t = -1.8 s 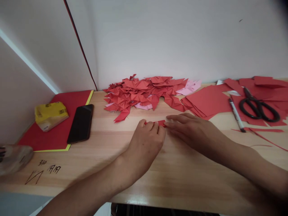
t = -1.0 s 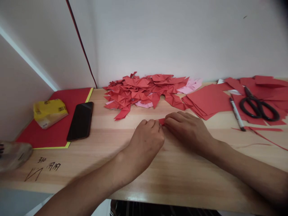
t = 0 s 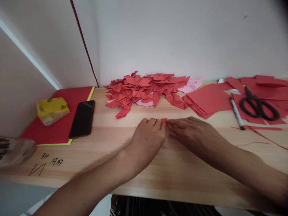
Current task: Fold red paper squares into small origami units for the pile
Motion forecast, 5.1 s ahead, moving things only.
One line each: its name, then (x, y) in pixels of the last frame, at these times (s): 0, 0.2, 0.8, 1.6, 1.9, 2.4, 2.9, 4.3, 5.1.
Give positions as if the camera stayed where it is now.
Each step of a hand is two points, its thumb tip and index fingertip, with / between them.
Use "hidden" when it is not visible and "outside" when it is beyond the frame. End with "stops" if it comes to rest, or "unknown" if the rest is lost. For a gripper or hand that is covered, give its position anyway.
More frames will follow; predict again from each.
folded red paper origami unit: (163, 121) (164, 121) (162, 121) (160, 120) (160, 122) (158, 125) stops
left hand: (159, 131)/(162, 127) (160, 133)/(163, 128) (159, 134)/(164, 126) (160, 135)/(163, 128) (158, 136)/(160, 130) (155, 139)/(157, 137) (155, 137)/(157, 135) (154, 138)/(161, 130) (154, 139)/(162, 129)
right hand: (173, 129)/(169, 130) (179, 128)/(172, 131) (172, 129)/(165, 126) (173, 130)/(166, 126) (169, 130)/(161, 124) (168, 130)/(159, 126) (167, 129)/(156, 124) (171, 127)/(162, 121) (175, 129)/(164, 121)

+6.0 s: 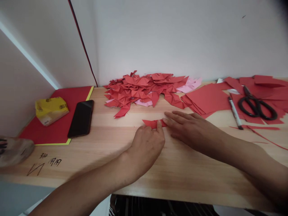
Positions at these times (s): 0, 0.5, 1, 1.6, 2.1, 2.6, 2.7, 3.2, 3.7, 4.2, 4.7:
folded red paper origami unit: (154, 124) (155, 123) (155, 123) (156, 124) (156, 124) (156, 124) (156, 124) (156, 123) (158, 121) (159, 121) (161, 116)
left hand: (152, 136)/(158, 125) (152, 135)/(158, 124) (153, 135)/(158, 124) (153, 135)/(158, 124) (154, 134)/(158, 126) (154, 135)/(159, 125) (154, 135)/(159, 124) (153, 133)/(158, 123) (156, 123)/(150, 113) (152, 118)/(157, 113) (153, 116)/(157, 102)
right hand: (173, 130)/(165, 121) (173, 129)/(166, 121) (175, 134)/(164, 126) (167, 122)/(172, 125) (168, 123)/(173, 126) (167, 122)/(172, 126) (166, 121)/(172, 125) (164, 126)/(164, 119) (164, 124)/(168, 122) (163, 124)/(162, 114) (165, 121)/(162, 114)

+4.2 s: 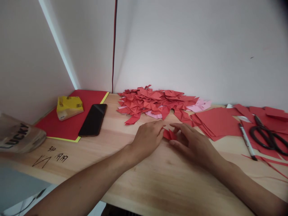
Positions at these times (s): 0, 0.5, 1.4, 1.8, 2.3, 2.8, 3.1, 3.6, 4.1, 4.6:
folded red paper origami unit: (169, 134) (171, 130) (167, 127) (170, 131) (174, 133) stops
left hand: (162, 130)/(167, 126) (164, 129)/(169, 116) (170, 128)/(166, 118) (176, 135)/(171, 132) (174, 137)/(174, 134) (174, 137)/(171, 130) (172, 139)/(172, 129) (175, 141)/(172, 133) (174, 141)/(172, 136) (175, 141)/(174, 140)
right hand: (172, 139)/(172, 128) (175, 135)/(172, 129) (178, 141)/(176, 135) (181, 141)/(181, 140) (179, 138)/(178, 137) (177, 133)/(177, 135) (177, 134)/(177, 135) (175, 134)/(178, 137) (176, 134)/(179, 137) (176, 134)/(180, 142)

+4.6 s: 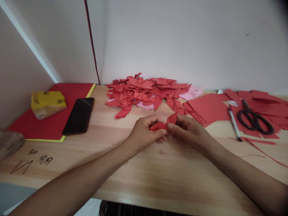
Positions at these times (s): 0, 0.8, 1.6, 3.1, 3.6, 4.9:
folded red paper origami unit: (165, 125) (165, 127) (169, 123) (168, 121) (166, 121) (165, 119)
left hand: (167, 132)/(165, 130) (171, 132)/(168, 137) (164, 134)/(171, 120) (174, 130)/(172, 132) (171, 125)/(166, 125) (167, 120)/(161, 121)
right hand: (167, 124)/(171, 132) (167, 124)/(171, 135) (171, 119)/(171, 129) (169, 123)/(169, 130) (168, 124)/(167, 130) (167, 130)/(164, 132)

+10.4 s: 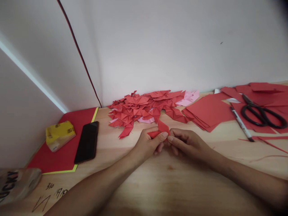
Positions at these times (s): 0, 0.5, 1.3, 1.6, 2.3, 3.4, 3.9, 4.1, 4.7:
folded red paper origami unit: (161, 130) (162, 131) (163, 133) (162, 132) (163, 133) (164, 131) (164, 132) (164, 132) (166, 136)
left hand: (170, 133)/(164, 142) (169, 133)/(165, 145) (170, 132)/(167, 142) (168, 131)/(165, 139) (172, 138)/(169, 138) (170, 136)/(168, 137) (172, 138)/(169, 140) (172, 139)/(169, 141) (173, 141)/(170, 144)
right hand: (167, 138)/(174, 149) (168, 139)/(175, 149) (168, 141)/(174, 151) (169, 139)/(175, 150) (170, 141)/(175, 149) (170, 138)/(177, 149) (170, 137)/(177, 148) (171, 139)/(178, 149) (171, 142)/(178, 150)

